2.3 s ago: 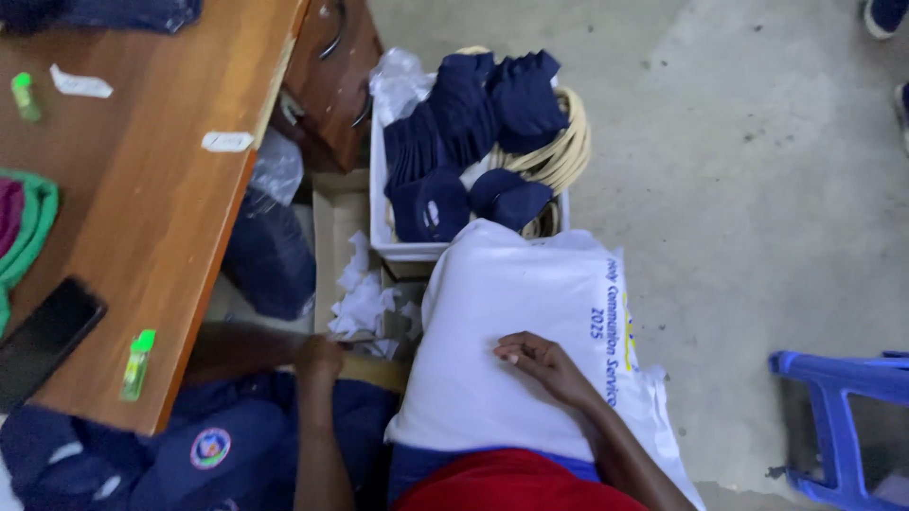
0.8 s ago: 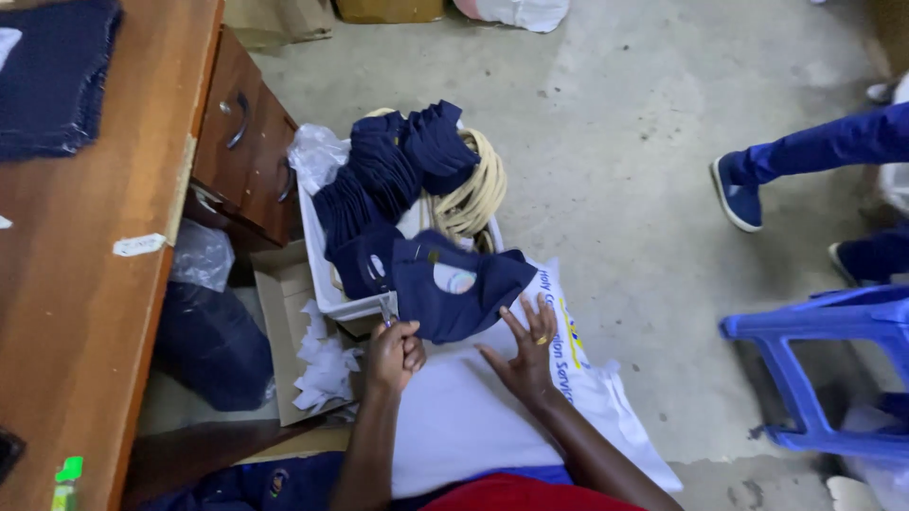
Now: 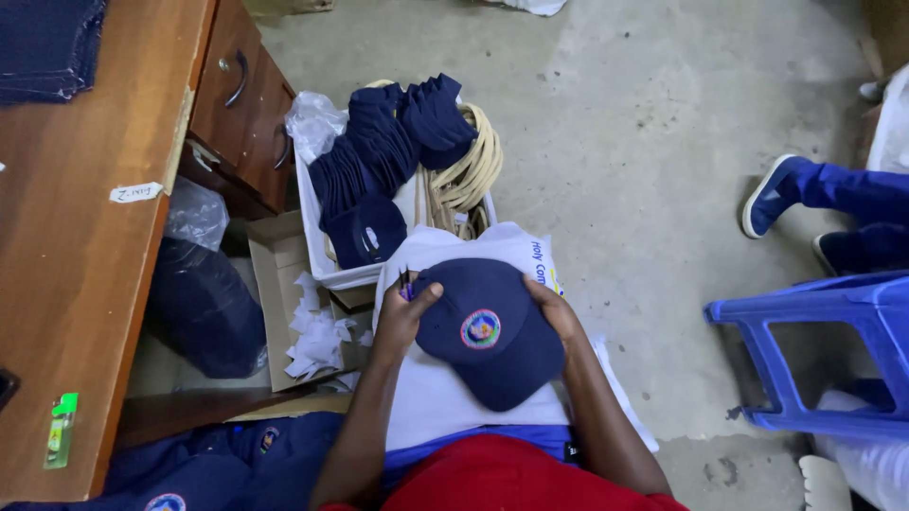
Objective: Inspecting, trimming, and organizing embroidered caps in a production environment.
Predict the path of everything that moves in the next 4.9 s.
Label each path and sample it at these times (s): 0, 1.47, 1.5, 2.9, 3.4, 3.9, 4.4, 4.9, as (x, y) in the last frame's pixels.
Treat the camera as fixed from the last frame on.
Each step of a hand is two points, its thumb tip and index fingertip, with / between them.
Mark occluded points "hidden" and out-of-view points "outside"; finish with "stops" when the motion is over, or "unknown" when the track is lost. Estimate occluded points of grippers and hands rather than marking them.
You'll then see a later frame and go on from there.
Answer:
navy cap with round embroidered logo: (487, 329) (469, 293) (471, 294) (480, 300) (479, 300) (477, 295) (478, 300) (478, 303)
small purple thread snips: (406, 285) (437, 314) (440, 314) (451, 320) (452, 319) (453, 321) (428, 347) hidden
left hand: (446, 280)/(439, 273) (440, 325)/(434, 294) (444, 326)/(439, 295) (454, 332)/(451, 310) (452, 327)/(453, 309) (453, 330)/(453, 311) (458, 343)/(464, 337) (400, 307)/(390, 280)
right hand: (529, 275)/(513, 276) (519, 329)/(492, 302) (522, 327)/(494, 299) (546, 324)/(524, 304) (543, 325)/(526, 305) (518, 335)/(508, 301) (533, 332)/(519, 302) (535, 331)/(525, 305)

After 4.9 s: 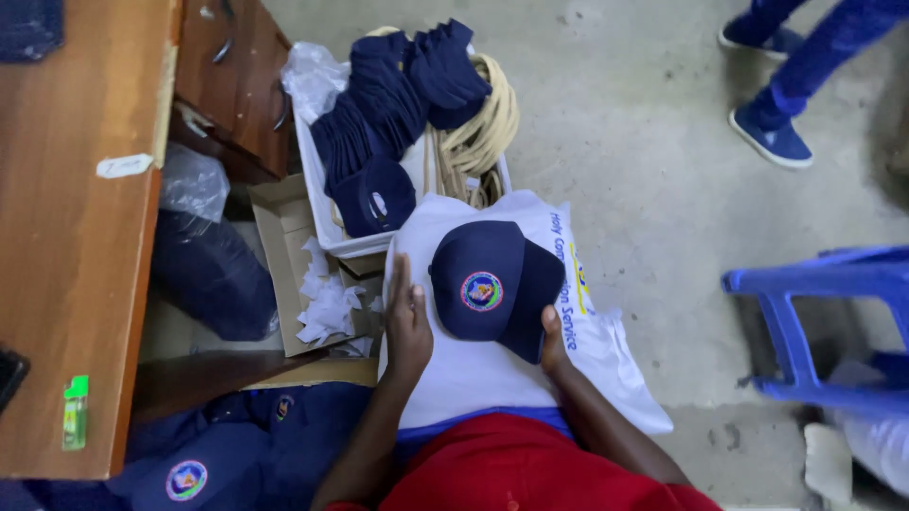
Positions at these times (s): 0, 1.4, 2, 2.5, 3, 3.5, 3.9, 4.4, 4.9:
navy cap with round embroidered logo: (494, 285) (171, 481) (225, 432) stops
navy cap with round embroidered logo: hidden hidden hidden hidden hidden (484, 198) (508, 299) stops
stack of nested navy caps: (447, 74) (447, 74) (447, 74) (447, 74) (426, 60) (488, 179) (505, 281) stops
small purple thread snips: hidden hidden hidden (431, 220) (418, 212) (376, 214) (434, 249) (422, 246) hidden
left hand: (412, 288)/(400, 258) (269, 396)/(260, 396) (280, 350)/(271, 353) (443, 206)/(451, 210) (435, 205)/(441, 210) (367, 199)/(373, 189) (446, 237)/(458, 225) (432, 230)/(448, 229) (458, 252)/(462, 237)
right hand: (553, 311)/(542, 283) (465, 339)/(458, 329) (478, 332)/(471, 327) (460, 140)/(468, 120) (434, 93)/(444, 75) (545, 172)/(543, 160) (549, 254)/(541, 237) (560, 273)/(570, 254) (556, 337)/(560, 360)

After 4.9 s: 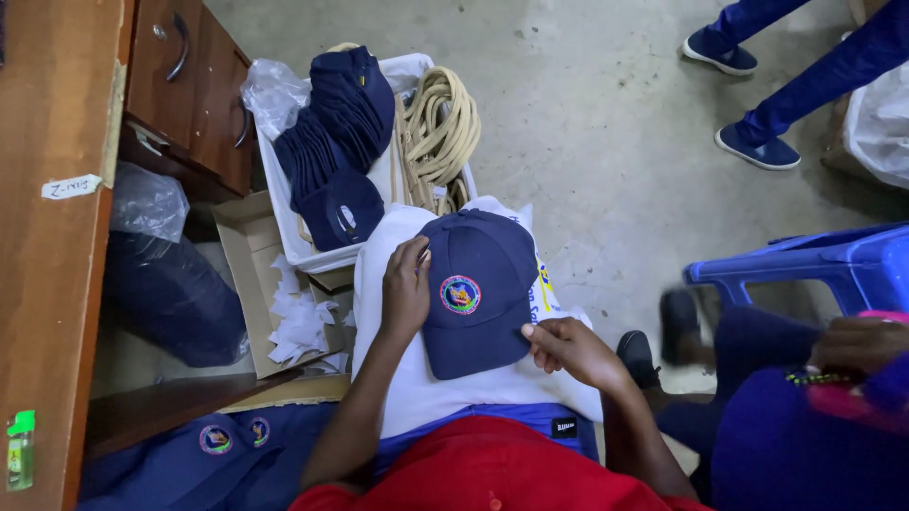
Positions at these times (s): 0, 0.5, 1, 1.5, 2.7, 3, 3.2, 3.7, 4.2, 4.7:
navy cap with round embroidered logo: (476, 294) (463, 266) (479, 278) (459, 283) stops
stack of nested navy caps: (477, 280) (472, 261) stops
left hand: (425, 255)/(429, 241) (392, 280)/(401, 261) (409, 293)/(405, 258) (439, 318)/(424, 283) (420, 304)/(425, 291) (427, 302)/(431, 291) (438, 308)/(436, 291) (441, 309)/(433, 292) (439, 305)/(432, 292) (448, 304)/(438, 292)
right hand: (526, 331)/(531, 354) (486, 318)/(484, 281) (508, 336)/(489, 291) (500, 333)/(475, 286) (498, 313)/(482, 280) (502, 312)/(485, 282) (496, 319)/(477, 284) stops

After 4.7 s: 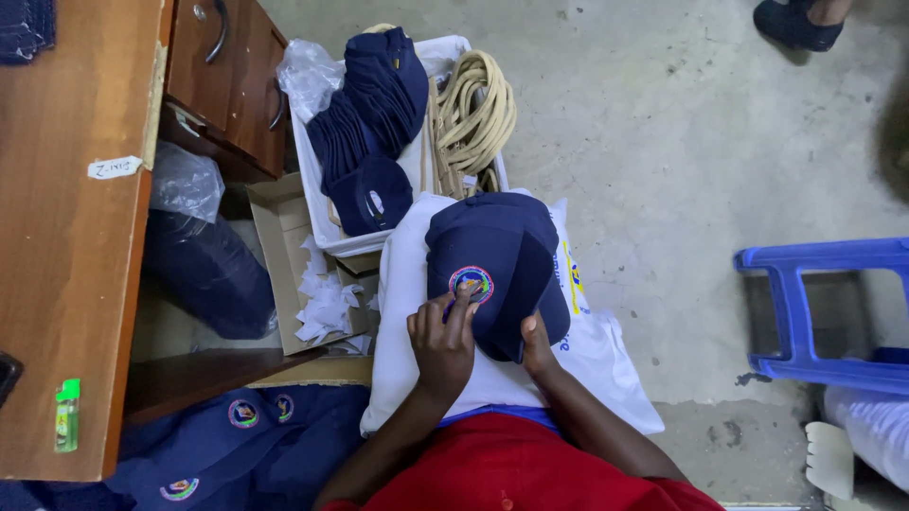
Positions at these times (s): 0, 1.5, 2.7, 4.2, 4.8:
right hand: (525, 320)/(512, 279) (506, 332)/(506, 287) (516, 334)/(509, 282) (517, 332)/(511, 284) (510, 326)/(506, 281)

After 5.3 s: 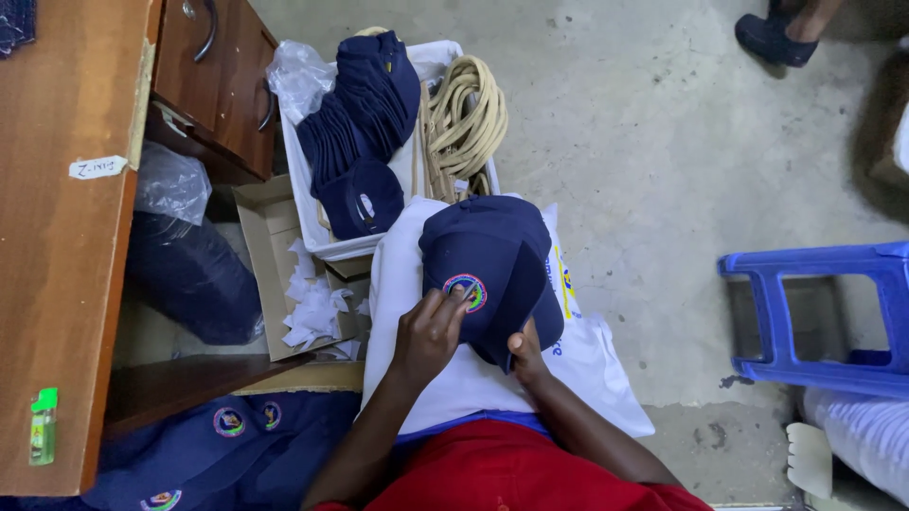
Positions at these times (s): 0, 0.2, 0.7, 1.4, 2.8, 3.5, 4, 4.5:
small purple thread snips: (466, 295) (464, 294) (464, 295) (462, 299) (463, 293) (468, 290) (407, 311) (434, 294)
left hand: (467, 303)/(462, 290) (469, 305)/(461, 292) (468, 305)/(459, 291) (469, 307)/(459, 292) (467, 302)/(461, 291) (469, 301)/(464, 286) (434, 300)/(426, 278) (440, 304)/(439, 282)
right hand: (511, 334)/(504, 282) (507, 334)/(499, 281) (506, 337)/(502, 285) (505, 334)/(501, 285) (509, 333)/(500, 283) (513, 334)/(505, 288) (522, 319)/(511, 284) (531, 312)/(513, 284)

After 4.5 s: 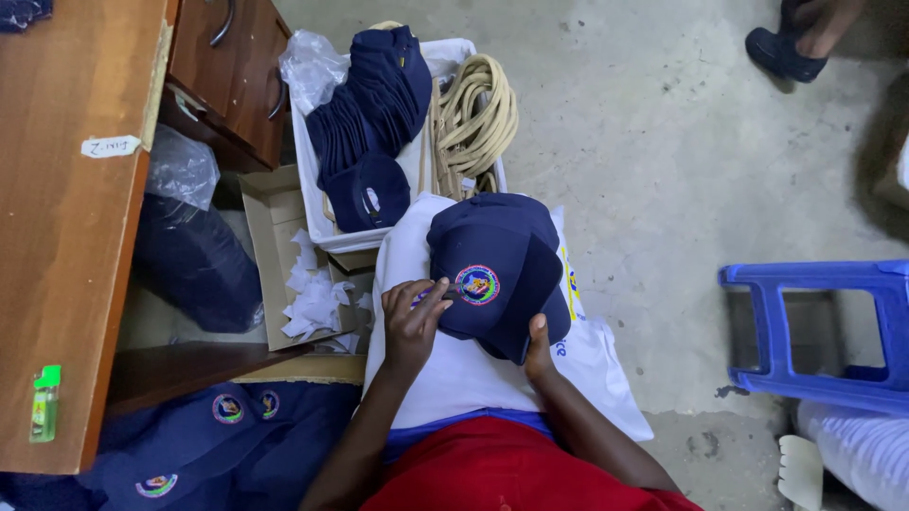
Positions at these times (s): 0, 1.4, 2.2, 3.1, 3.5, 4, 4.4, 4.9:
small purple thread snips: (443, 291) (468, 327) (463, 326) (469, 317) (464, 317) (452, 320) (470, 342) hidden
left hand: (449, 301)/(449, 278) (475, 332)/(464, 311) (478, 330)/(470, 311) (475, 323)/(470, 308) (470, 324)/(459, 306) (466, 323)/(451, 300) (485, 350)/(507, 334) (435, 279)/(444, 251)
right hand: (538, 313)/(520, 284) (522, 296)/(512, 272) (529, 300)/(512, 276) (538, 296)/(521, 279) (543, 287)/(528, 275) (537, 294)/(526, 277) (546, 303)/(502, 298) (539, 307)/(530, 289)

